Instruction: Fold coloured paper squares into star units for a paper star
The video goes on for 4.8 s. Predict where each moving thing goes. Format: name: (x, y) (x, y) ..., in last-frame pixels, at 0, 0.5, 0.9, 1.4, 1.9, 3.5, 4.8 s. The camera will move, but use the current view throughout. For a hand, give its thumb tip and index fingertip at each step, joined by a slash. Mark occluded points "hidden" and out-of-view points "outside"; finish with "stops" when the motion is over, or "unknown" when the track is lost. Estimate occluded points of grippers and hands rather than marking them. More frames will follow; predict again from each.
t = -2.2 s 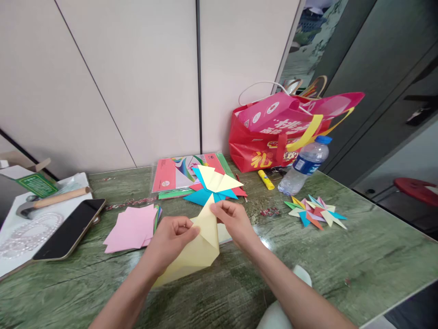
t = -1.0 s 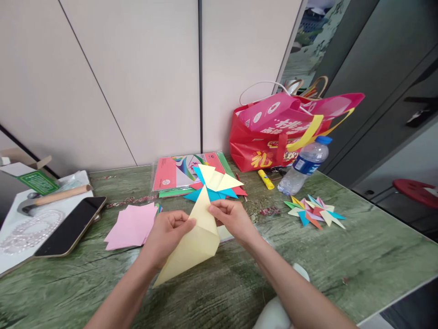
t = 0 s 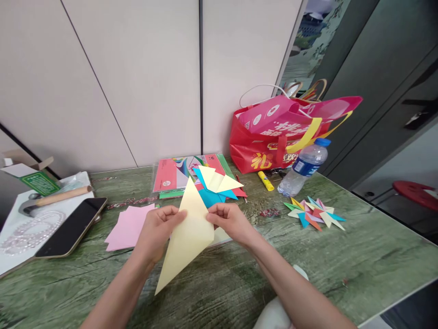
pale yellow folded paper unit: (187, 234) (203, 237) (202, 250) (202, 248) (198, 242) (206, 182) (206, 184)
left hand: (190, 212)/(184, 220) (205, 225)/(203, 224) (203, 220)/(198, 222) (189, 209)/(182, 219) (178, 204)/(175, 209) (183, 217)/(180, 212) (186, 257)/(192, 235)
right hand: (204, 216)/(206, 219) (208, 209)/(208, 214) (200, 223)/(204, 229) (207, 222)/(205, 226) (208, 221)/(208, 226) (221, 192)/(224, 189) unknown

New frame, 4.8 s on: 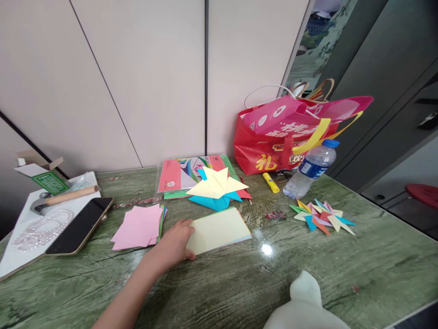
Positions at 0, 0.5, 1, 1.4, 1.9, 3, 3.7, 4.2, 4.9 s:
pale yellow paper sheet: (218, 230) (218, 228) (219, 225) (213, 223) (205, 217) (208, 235) (213, 241) (213, 243) (215, 245)

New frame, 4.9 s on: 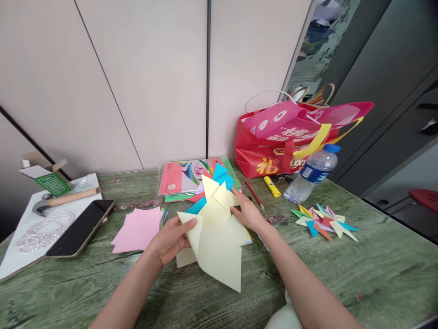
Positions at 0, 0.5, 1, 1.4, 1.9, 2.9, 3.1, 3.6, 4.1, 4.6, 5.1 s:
pale yellow paper sheet: (216, 249) (218, 247) (218, 246) (217, 247) (215, 247) (208, 230) (207, 226) (216, 243) (222, 246) stops
black-handled scissors: hidden (242, 212) (246, 216) (251, 220) (261, 217) stops
left hand: (200, 220)/(201, 218) (200, 219)/(202, 215) (199, 219)/(202, 217) (200, 219)/(202, 215) (199, 218)/(201, 216) (197, 216)/(194, 205) (199, 216)/(195, 207) (211, 225)/(209, 218) (201, 217)/(200, 214) (200, 218)/(197, 215) (201, 220)/(200, 216)
right hand: (233, 207)/(233, 188) (253, 209)/(244, 193) (241, 212)/(252, 209) (253, 214)/(257, 209) (224, 228)/(216, 229) (218, 218)/(216, 212) (223, 209)/(218, 202) (207, 228)/(208, 223) (211, 227)/(210, 224) (212, 229)/(209, 226) (210, 229)/(209, 229)

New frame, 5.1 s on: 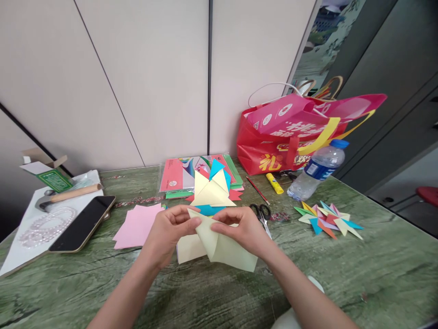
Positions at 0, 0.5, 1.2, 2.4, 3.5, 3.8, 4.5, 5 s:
left hand: (202, 217)/(201, 213) (197, 214)/(198, 212) (196, 212)/(198, 210) (194, 212)/(197, 210) (203, 216)/(207, 214) stops
right hand: (211, 226)/(211, 226) (213, 226)/(211, 221) stops

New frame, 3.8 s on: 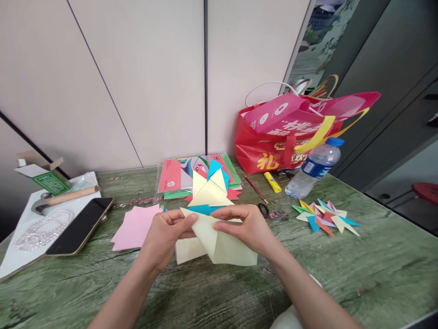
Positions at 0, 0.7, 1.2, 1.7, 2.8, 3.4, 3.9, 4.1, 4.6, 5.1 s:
left hand: (199, 216)/(203, 215) (199, 215)/(202, 215) (201, 217)/(204, 217) (211, 223)/(214, 218) (214, 224)/(222, 229) (209, 221)/(209, 231) (204, 218)/(199, 231) (203, 220)/(199, 230) (196, 215)/(193, 219) (192, 212)/(194, 213)
right hand: (214, 228)/(211, 218) (215, 226)/(211, 218) (214, 223)/(210, 220) (216, 217)/(215, 218) (222, 206)/(221, 205) (216, 215)/(215, 217) (213, 219)/(212, 220) (213, 219)/(212, 220) (212, 221)/(210, 223) (211, 223)/(210, 226)

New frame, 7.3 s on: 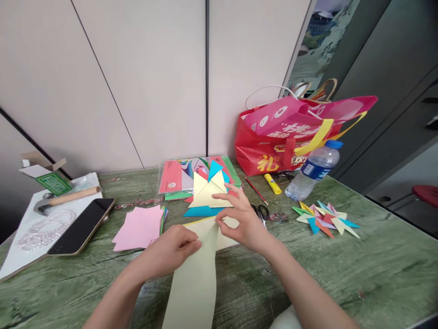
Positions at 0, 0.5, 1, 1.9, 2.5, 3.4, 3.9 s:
pale yellow paper sheet: (195, 279) (204, 268) (208, 242) (193, 200) (189, 208) (198, 250) (200, 250)
left hand: (203, 243)/(183, 249) (205, 233)/(182, 244) (203, 225)/(198, 244) (174, 200)/(174, 196) (131, 184)/(165, 180) (209, 234)/(212, 240) (211, 230)/(207, 241)
right hand: (222, 220)/(219, 224) (211, 218)/(211, 214) (222, 205)/(220, 203) (212, 224)/(206, 212) (214, 226)/(221, 219) (212, 223)/(210, 206) (211, 224)/(210, 209)

